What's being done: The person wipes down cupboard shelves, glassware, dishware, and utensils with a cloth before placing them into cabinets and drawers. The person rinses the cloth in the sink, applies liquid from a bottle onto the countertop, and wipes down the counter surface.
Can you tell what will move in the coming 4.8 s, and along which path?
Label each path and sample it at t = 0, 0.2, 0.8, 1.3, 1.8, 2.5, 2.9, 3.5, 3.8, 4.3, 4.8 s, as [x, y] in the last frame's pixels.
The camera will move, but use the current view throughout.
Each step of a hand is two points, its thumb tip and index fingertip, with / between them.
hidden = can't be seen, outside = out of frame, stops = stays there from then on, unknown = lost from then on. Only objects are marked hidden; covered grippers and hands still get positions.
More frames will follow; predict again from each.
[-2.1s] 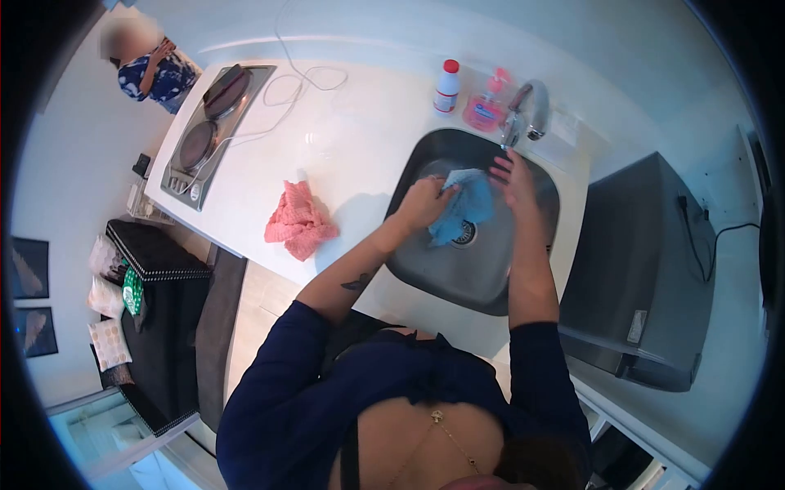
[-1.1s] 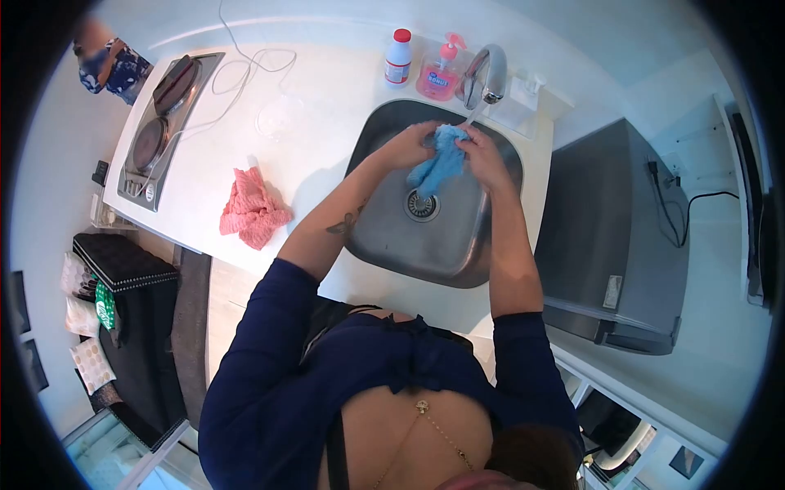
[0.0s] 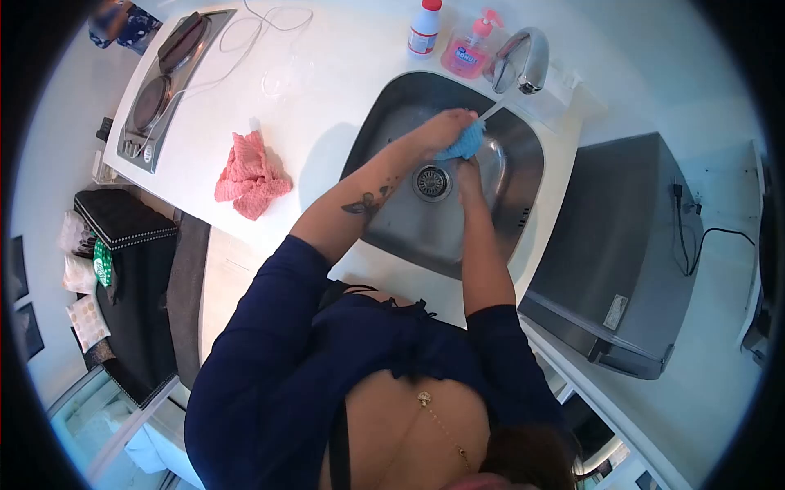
blue cloth: [464, 143] [446, 134] [463, 148] [450, 150] [458, 163] [489, 193] [478, 181] [454, 151] [270, 98] [249, 78] [256, 107]
pink cloth: [250, 175] [250, 175] [250, 175] [250, 175] [250, 175] [250, 175] [250, 175] [250, 175] [210, 192] [204, 198] [204, 198]
left hand: [467, 111]/[472, 119] [424, 113]/[423, 101] [452, 145]/[468, 120] [442, 155]/[446, 141] [455, 164]/[448, 159] [471, 189]/[495, 162] [468, 197]/[478, 171] [280, 180]/[277, 147] [211, 202]/[200, 179] [166, 180]/[162, 165] [167, 145]/[159, 126]
right hand: [456, 153]/[458, 141] [471, 141]/[472, 125] [462, 150]/[456, 139] [449, 155]/[451, 139] [465, 166]/[472, 159] [475, 198]/[477, 193] [475, 192]/[482, 181] [438, 154]/[446, 144] [265, 109]/[277, 88] [240, 87]/[245, 62] [237, 119]/[243, 102]

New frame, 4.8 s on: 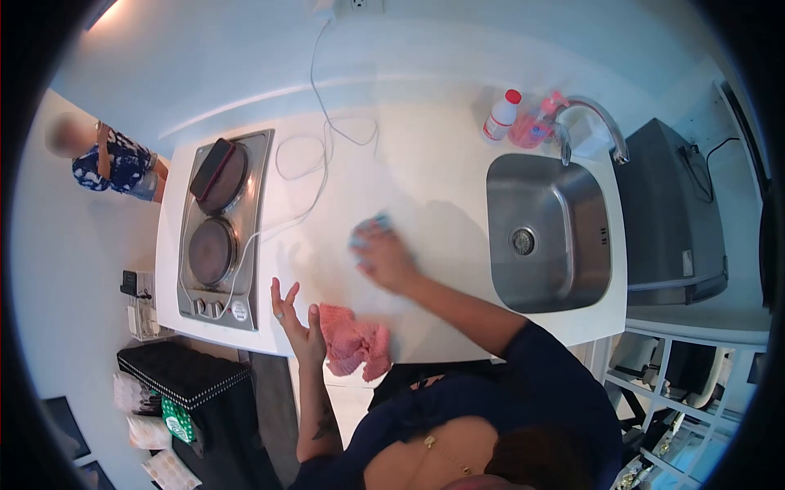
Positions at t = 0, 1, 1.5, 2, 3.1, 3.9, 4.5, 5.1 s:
blue cloth: [372, 233] [610, 280] [611, 308] stops
pink cloth: [353, 341] [353, 341] [353, 341] [353, 341] [353, 341] [353, 341] [336, 347] [302, 343]
white bottle with red cap: [502, 116] [502, 116] [502, 116] [503, 115] [406, 180] [440, 137] [296, 195] [393, 145]
white charging cable: [315, 181] [315, 181] [315, 181] [307, 169] [234, 149] [225, 167] stops
left hand: [316, 301]/[283, 280] [405, 298]/[393, 276] [370, 259]/[350, 244] [321, 167]/[301, 163] [241, 153]/[234, 133] [374, 265]/[350, 235] [342, 362]/[326, 349] [305, 357]/[292, 343]
right hand: [367, 251]/[367, 231] [604, 292]/[608, 278] [606, 266]/[612, 257] [475, 119]/[510, 110] [400, 202]/[406, 171] [442, 166]/[459, 131] [312, 209]/[313, 177] [413, 161]/[411, 131]

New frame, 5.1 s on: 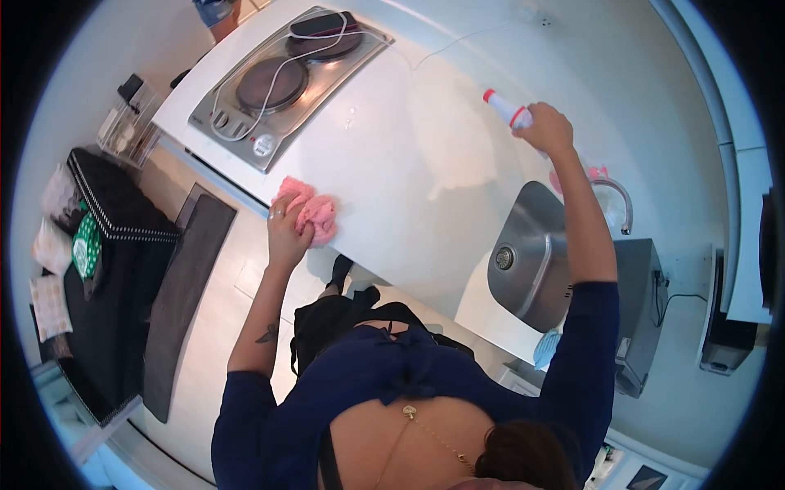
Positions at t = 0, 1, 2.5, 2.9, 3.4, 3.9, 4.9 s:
pink cloth: [308, 209] [277, 226] [157, 241] [161, 236] [141, 205] [228, 141] [318, 128]
white bottle with red cap: [512, 113] [550, 211] [236, 31] outside outside [425, 171] [400, 200]
left hand: [307, 221]/[305, 200] [266, 229]/[267, 211] [141, 234]/[147, 226] [144, 227]/[150, 220] [138, 179]/[139, 181] [246, 141]/[237, 141] [347, 116]/[339, 101]
right hand: [518, 131]/[527, 115] [541, 220]/[553, 209] [222, 36]/[237, 20] [230, 8]/outside outside [400, 164]/[434, 165] [548, 349]/[565, 349]

